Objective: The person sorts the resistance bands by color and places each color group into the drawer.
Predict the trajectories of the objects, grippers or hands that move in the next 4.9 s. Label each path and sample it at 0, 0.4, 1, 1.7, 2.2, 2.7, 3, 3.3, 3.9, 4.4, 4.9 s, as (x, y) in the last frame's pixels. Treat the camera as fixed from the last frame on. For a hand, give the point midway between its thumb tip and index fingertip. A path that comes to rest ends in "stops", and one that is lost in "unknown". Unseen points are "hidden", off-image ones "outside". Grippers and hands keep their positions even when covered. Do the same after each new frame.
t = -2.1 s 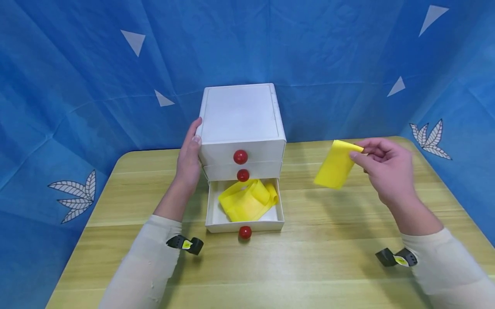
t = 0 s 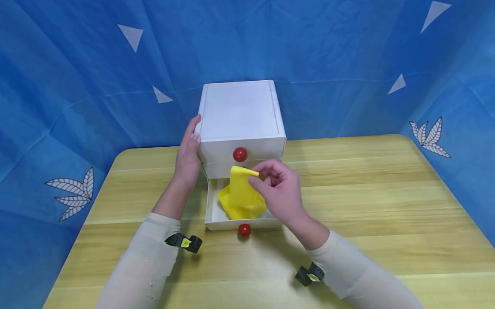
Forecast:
folded yellow resistance band: (244, 187) (229, 191) (224, 198) (237, 200) (246, 202) (256, 200) (258, 199) stops
right hand: (253, 174) (238, 181) (230, 187) (245, 188) (256, 188) (267, 189) (274, 188) (279, 189) (268, 204) (257, 225) (252, 235)

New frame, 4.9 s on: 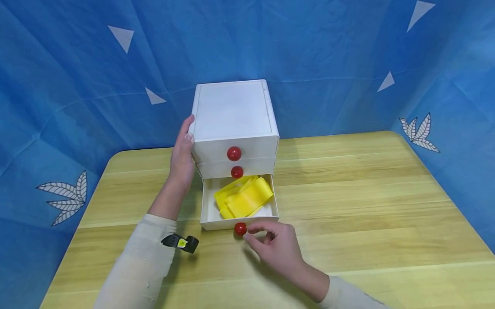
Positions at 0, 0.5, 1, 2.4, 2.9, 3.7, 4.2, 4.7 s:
white drawer with red knob: (240, 209) (240, 209) (239, 208) (240, 200) (239, 198) (239, 194) (239, 191) (239, 189)
right hand: (247, 233) (244, 234) (241, 232) (242, 221) (241, 217) (241, 208) (241, 204) (241, 200)

